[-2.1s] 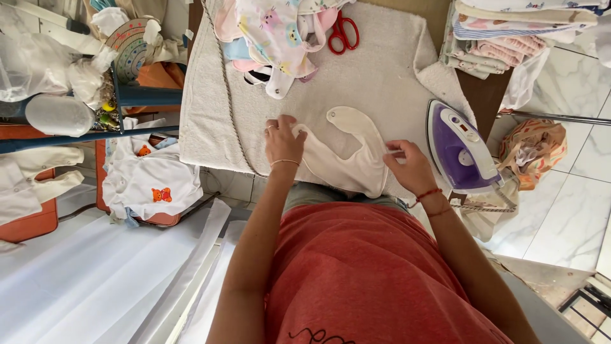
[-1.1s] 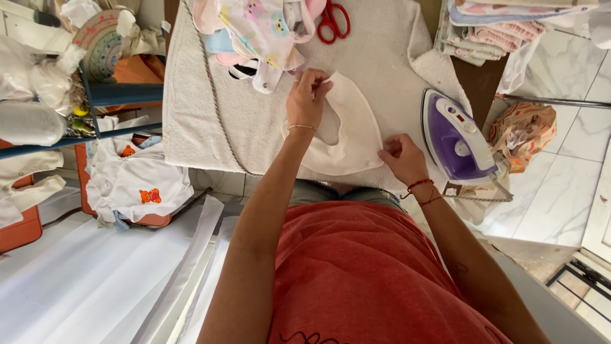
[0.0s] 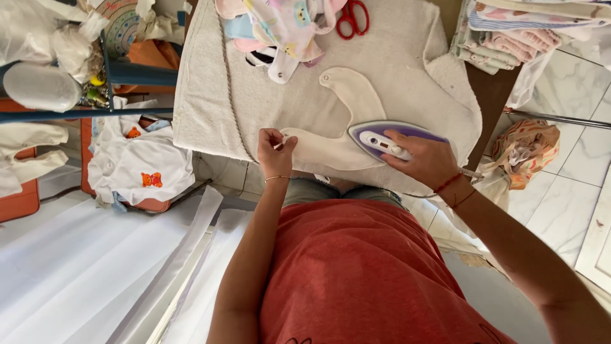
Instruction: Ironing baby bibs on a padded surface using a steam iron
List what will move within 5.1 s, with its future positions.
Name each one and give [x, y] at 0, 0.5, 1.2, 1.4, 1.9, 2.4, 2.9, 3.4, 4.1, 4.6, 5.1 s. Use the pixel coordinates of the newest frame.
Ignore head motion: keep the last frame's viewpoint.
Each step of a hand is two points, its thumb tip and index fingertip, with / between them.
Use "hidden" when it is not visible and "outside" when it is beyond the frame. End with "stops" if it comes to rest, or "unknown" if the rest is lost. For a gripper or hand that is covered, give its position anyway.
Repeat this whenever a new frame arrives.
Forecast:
purple and white steam iron: [396, 145] [381, 157] [377, 153] [372, 154] [320, 150] [359, 162] [354, 161] [317, 153] [388, 154] [375, 151] [370, 113]
plain cream bib: [355, 145] [353, 137] [355, 138] [356, 135] [361, 134] [361, 134] [361, 134] [361, 134] [351, 148] [350, 133] [347, 126]
left hand: [294, 137]/[279, 138] [296, 134]/[278, 137] [290, 138]/[279, 143] [285, 142]/[271, 141] [261, 129]/[256, 131] [265, 128]/[260, 125] [265, 128]/[260, 125] [262, 127]/[257, 124] [335, 88]/[319, 69] [345, 63]/[335, 60] [331, 48]/[331, 43]
right hand: [386, 155]/[385, 133] [373, 176]/[363, 156] [370, 165]/[368, 141] [359, 166]/[354, 143] [305, 164]/[303, 138] [347, 182]/[340, 159] [343, 177]/[337, 155] [301, 169]/[299, 141] [384, 162]/[393, 137] [369, 150]/[386, 130] [365, 106]/[381, 89]

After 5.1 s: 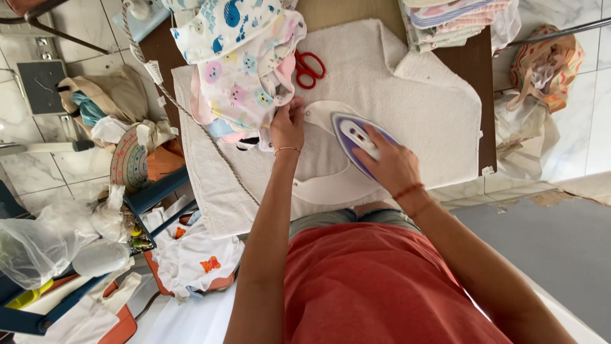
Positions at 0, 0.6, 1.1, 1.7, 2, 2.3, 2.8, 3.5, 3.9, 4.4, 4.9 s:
purple and white steam iron: [364, 143] [362, 134] [393, 165] [363, 142] [385, 160] [358, 136] [360, 135] [346, 128] [369, 128] [402, 176] [372, 185]
plain cream bib: [346, 182] [356, 181] [360, 178] [351, 178] [359, 174] [352, 177] [359, 179] stops
left hand: [303, 108]/[301, 104] [314, 103]/[307, 107] [358, 103]/[351, 100] [325, 97]/[320, 94] [315, 116]/[305, 108] [304, 115]/[299, 109] [267, 158]/[262, 161] [269, 162]/[265, 167] [269, 164]/[265, 168] [268, 164]/[265, 169] [266, 164]/[261, 169]
right hand: [355, 150]/[362, 127] [353, 140]/[360, 117] [386, 179]/[396, 150] [355, 146]/[363, 122] [380, 165]/[388, 143] [351, 145]/[355, 119] [354, 148]/[349, 126] [342, 141]/[332, 120] [365, 131]/[361, 107] [398, 191]/[382, 172] [369, 207]/[352, 189]

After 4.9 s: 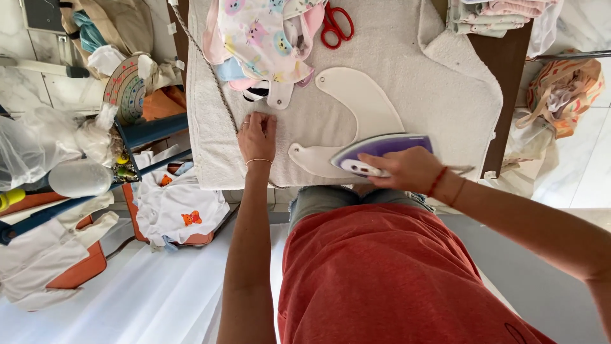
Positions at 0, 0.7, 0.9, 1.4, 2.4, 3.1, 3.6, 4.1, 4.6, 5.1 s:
purple and white steam iron: [380, 158] [342, 161] [352, 160] [346, 162] [334, 156] [353, 169] [383, 131] [409, 158] [388, 131] [390, 133]
plain cream bib: [372, 128] [372, 128] [372, 128] [372, 128] [372, 128] [372, 128] [372, 128] [373, 154] [365, 159] [366, 161]
left hand: [273, 117]/[266, 122] [266, 140]/[271, 144] [284, 147]/[279, 149] [272, 148]/[271, 147] [269, 153]/[268, 152] [271, 145]/[271, 144] [318, 99]/[318, 99] [336, 84]/[320, 74] [336, 73]/[325, 68] [334, 68]/[326, 64]
right hand: [371, 179]/[359, 157] [331, 178]/[321, 154] [339, 175]/[332, 150] [330, 180]/[325, 154] [320, 172]/[316, 146] [342, 191]/[330, 166] [372, 134]/[381, 111] [402, 164]/[409, 141] [380, 131]/[391, 110] [383, 135]/[391, 113]

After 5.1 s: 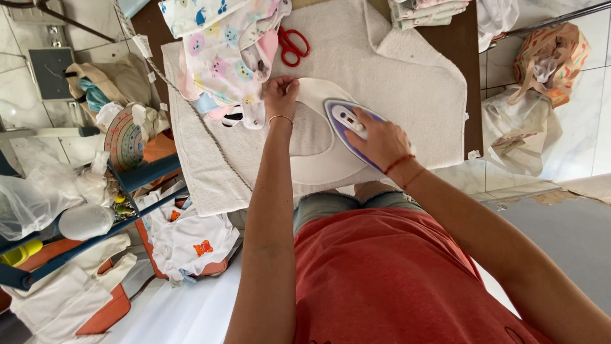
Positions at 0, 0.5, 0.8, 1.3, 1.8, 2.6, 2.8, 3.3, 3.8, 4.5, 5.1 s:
purple and white steam iron: [357, 130] [375, 156] [371, 155] [349, 118] [378, 92] [428, 95] [428, 95] [416, 91] [344, 131] [337, 120] [354, 139]
plain cream bib: [339, 161] [339, 159] [337, 159] [342, 157] [348, 143] [349, 149] [350, 146] [352, 145] [335, 155] stops
left hand: [297, 81]/[289, 79] [295, 82]/[290, 79] [293, 82]/[289, 78] [290, 82]/[287, 78] [265, 133]/[266, 129] [355, 123]/[342, 92] [350, 113]/[322, 83] [327, 83]/[321, 72] [316, 80]/[312, 68] [305, 80]/[296, 76] [322, 83]/[313, 76]
right hand: [346, 132]/[352, 111] [365, 167]/[366, 143] [365, 165]/[366, 143] [341, 120]/[344, 98] [363, 85]/[373, 65] [364, 146]/[367, 137] [370, 148]/[374, 142] [403, 88]/[421, 60] [332, 128]/[342, 108] [326, 120]/[336, 99] [346, 139]/[354, 116]

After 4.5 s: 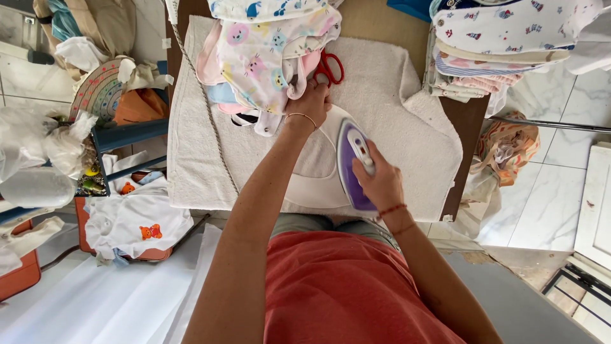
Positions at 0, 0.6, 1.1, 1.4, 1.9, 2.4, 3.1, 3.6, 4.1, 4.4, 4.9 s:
purple and white steam iron: [357, 162] [368, 185] [365, 186] [360, 167] [364, 176] [374, 174] [459, 181] stops
plain cream bib: [331, 183] [337, 188] [335, 187] [328, 187] [331, 183] [339, 180] [353, 179] [335, 151] outside outside outside
left hand: [329, 107]/[322, 101] [346, 117]/[342, 108] [361, 117]/[357, 117] [350, 112]/[350, 108] [333, 108]/[327, 103] [314, 118]/[320, 105] [333, 189]/[334, 185] [310, 189]/[313, 187] [331, 182]/[336, 179] [453, 119]/[465, 97] [600, 7]/outside
right hand: [351, 162]/[364, 143] [364, 185]/[375, 164] [368, 186]/[378, 169] [360, 167]/[368, 147] [363, 175]/[371, 155] [369, 176]/[380, 152] [366, 196]/[384, 190] [378, 144]/[369, 129] outside outside unknown

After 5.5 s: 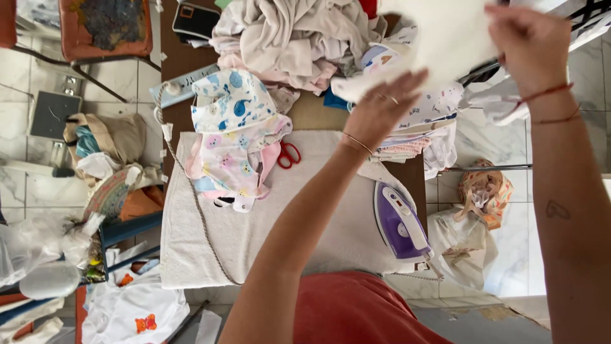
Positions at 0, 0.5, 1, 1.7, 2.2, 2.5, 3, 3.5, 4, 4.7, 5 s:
purple and white steam iron: [401, 222] [401, 222] [401, 222] [401, 222] [401, 222] [401, 222] [382, 220] [337, 240] [301, 251] [337, 257] [296, 252]
plain cream bib: [444, 43] [434, 86] stops
pink patterned bib: [270, 158] [270, 158] [264, 146] [262, 143] [269, 264] [312, 243] [332, 228] [318, 233] [307, 225] [314, 232] [323, 222]
left hand: [387, 101]/[424, 94] [296, 183]/[307, 172] [267, 141]/[263, 153] [268, 163]/[277, 144] [240, 274]/[206, 255] [286, 224]/[278, 203] [312, 238]/[302, 227] [276, 239]/[268, 234] [257, 234]/[245, 232] [268, 229]/[258, 222] [264, 224]/[254, 222]
right hand: [492, 24]/[486, 11] [427, 176]/[425, 166] [378, 195]/[373, 185] [297, 222]/[307, 168] [306, 272]/[308, 255] [333, 255]/[334, 233] [379, 221]/[398, 205] [339, 252]/[333, 233] [306, 263]/[302, 241] [340, 263]/[339, 241] [296, 261]/[294, 238]

